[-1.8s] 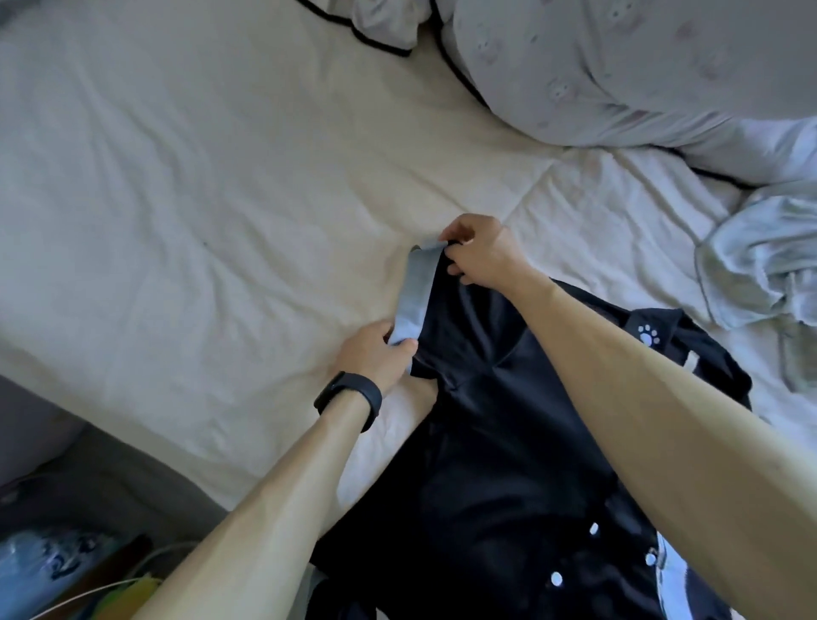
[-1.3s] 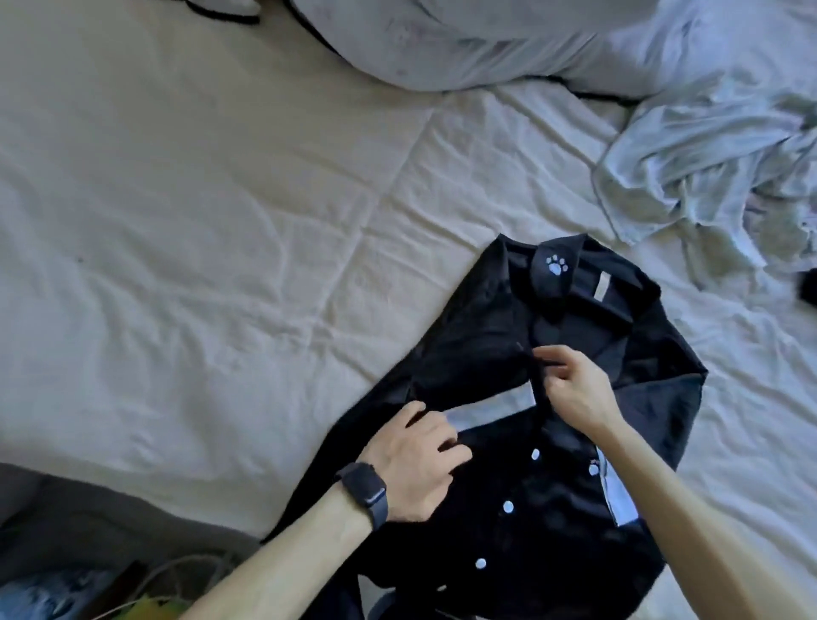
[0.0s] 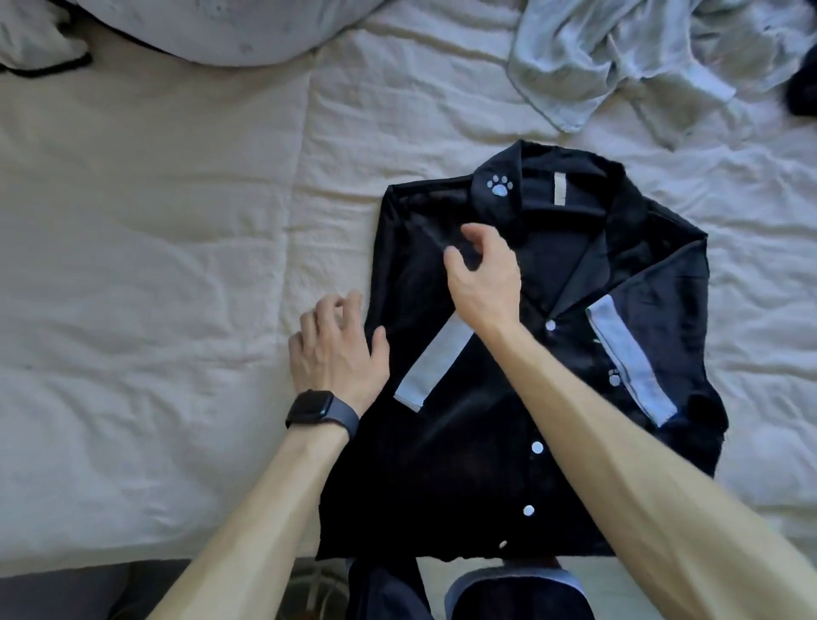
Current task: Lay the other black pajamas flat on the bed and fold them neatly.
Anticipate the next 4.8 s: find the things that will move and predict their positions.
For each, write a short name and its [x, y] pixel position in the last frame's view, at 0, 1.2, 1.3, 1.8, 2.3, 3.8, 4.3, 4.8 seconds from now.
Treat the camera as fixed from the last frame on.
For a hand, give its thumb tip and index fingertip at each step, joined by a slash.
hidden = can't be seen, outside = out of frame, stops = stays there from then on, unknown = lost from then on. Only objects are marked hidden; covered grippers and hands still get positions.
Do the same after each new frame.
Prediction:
black satin pajama shirt: [536, 371] [536, 371] [536, 371] [528, 392] [559, 488] [545, 396] [522, 368] [528, 367]
left hand: [377, 330]/[354, 301] [408, 424]/[386, 375] [380, 467]/[333, 434] [380, 593]/[357, 575] outside [417, 279]/[394, 278] [497, 226]/[480, 196] [488, 190]/[468, 209]
right hand: [450, 250]/[462, 230] [631, 505]/[676, 492] [646, 510]/[696, 513] [631, 600]/[632, 582] outside [781, 357]/[762, 348] [638, 249]/[646, 224] [651, 218]/[656, 243]

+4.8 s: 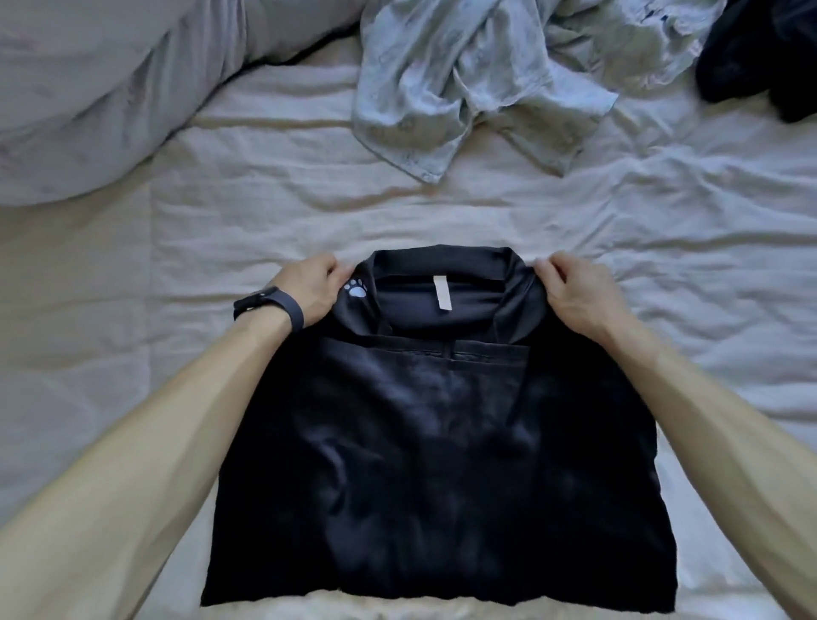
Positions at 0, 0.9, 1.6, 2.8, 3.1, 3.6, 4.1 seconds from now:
black satin pajama shirt: [444, 435] [442, 433] [445, 428] [444, 408] [440, 402] [434, 391] [433, 383]
left hand: [347, 262]/[336, 283] [233, 351]/[210, 343] [392, 339]/[398, 324] [246, 301]/[237, 310] [192, 281]/[185, 287] [211, 268]/[185, 270] [276, 490]/[235, 457]
right hand: [539, 260]/[550, 287] [643, 352]/[662, 344] [504, 356]/[503, 340] [600, 284]/[608, 297] [633, 250]/[639, 254] [619, 241]/[643, 237] [529, 458]/[567, 414]

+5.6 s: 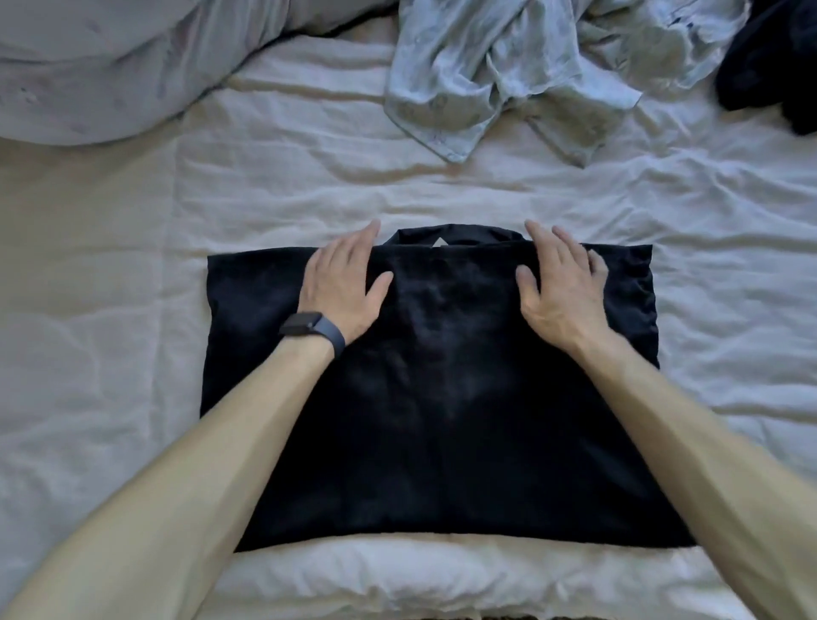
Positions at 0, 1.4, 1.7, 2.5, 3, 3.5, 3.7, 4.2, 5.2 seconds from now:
black satin pajama shirt: [440, 384] [437, 372] [437, 372] [435, 374] [430, 381] [476, 374] [478, 377] [533, 395] [435, 399]
left hand: [385, 272]/[370, 224] [342, 309]/[331, 265] [357, 369]/[344, 320] [200, 508]/[202, 517] [536, 440]/[521, 389] [647, 527]/[651, 462] [626, 507]/[654, 481] [642, 457]/[652, 487] [464, 478]/[474, 477]
right hand: [523, 268]/[532, 225] [516, 286]/[533, 246] [483, 359]/[505, 309] [666, 532]/[681, 546] [536, 357]/[540, 312] [735, 411]/[748, 359] [747, 492]/[741, 434] [729, 369]/[713, 396] [584, 270]/[591, 231]

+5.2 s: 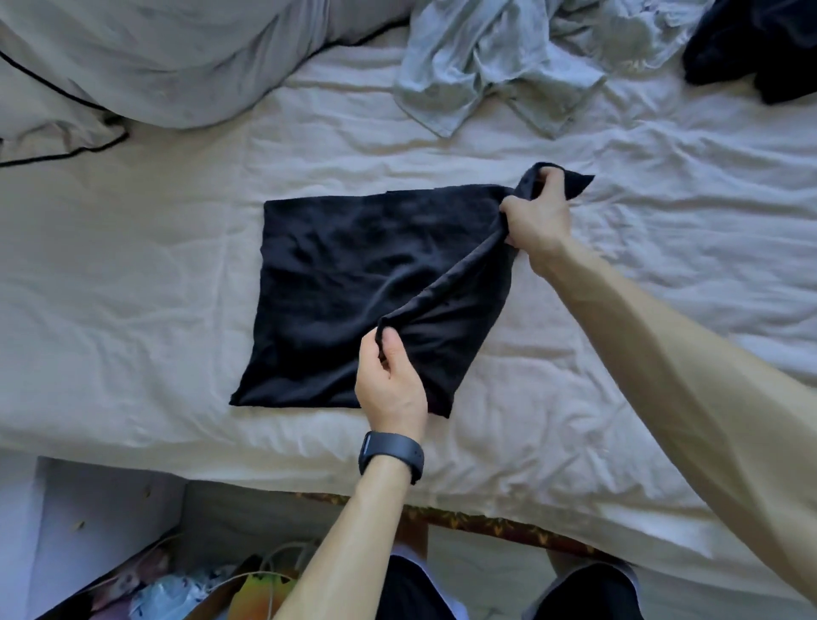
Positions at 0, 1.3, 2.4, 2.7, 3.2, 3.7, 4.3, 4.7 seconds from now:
black satin pajama shirt: [389, 297] [319, 302] [331, 279] [339, 282] [335, 292] [332, 349] [328, 396] [337, 385]
left hand: [384, 329]/[399, 339] [255, 218]/[251, 235] [250, 252]/[249, 271] [264, 352]/[259, 361] [266, 375]/[264, 377] [265, 439]/[264, 443] [255, 387]/[241, 380] [257, 288]/[263, 303]
right hand: [511, 207]/[524, 179] [289, 237]/[300, 217] [388, 271]/[408, 281] [371, 370]/[377, 376] [387, 386]/[387, 394] [400, 445]/[398, 460] [399, 383]/[427, 380] [427, 285]/[431, 292]

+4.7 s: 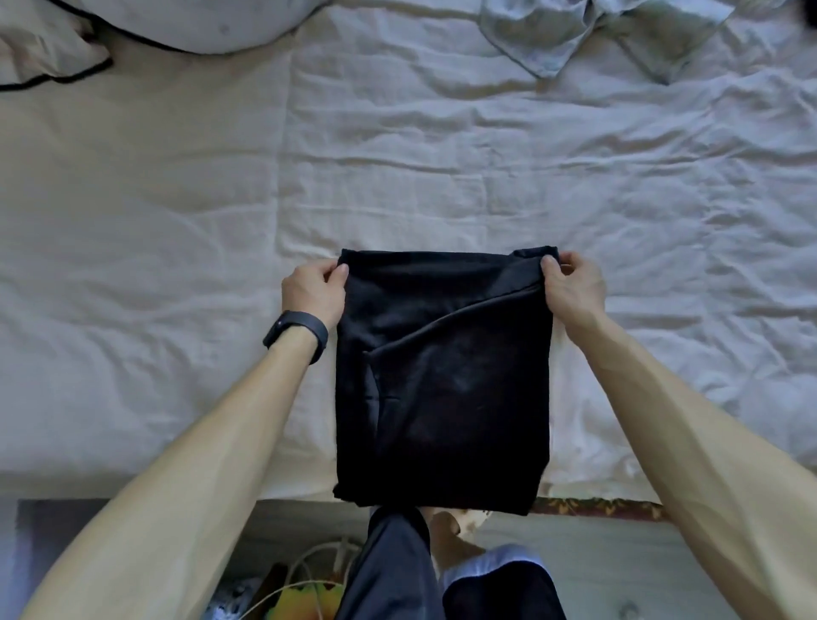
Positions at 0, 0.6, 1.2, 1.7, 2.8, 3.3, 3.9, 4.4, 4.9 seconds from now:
black satin pajama shirt: [444, 377] [442, 377] [444, 408] [446, 546] [437, 398] [438, 392] stops
left hand: [336, 266]/[342, 284] [371, 463]/[357, 467] [350, 529]/[350, 530] outside [342, 325]/[340, 353] [345, 313]/[324, 332] [382, 359]/[376, 314] [350, 370]/[312, 360] [351, 341]/[346, 342]
right hand: [544, 254]/[540, 263] [519, 461]/[526, 463] [539, 534]/[535, 543] outside [539, 339]/[535, 358] [535, 327]/[545, 343] [489, 366]/[510, 322] [537, 356]/[567, 338] [523, 353]/[525, 343]

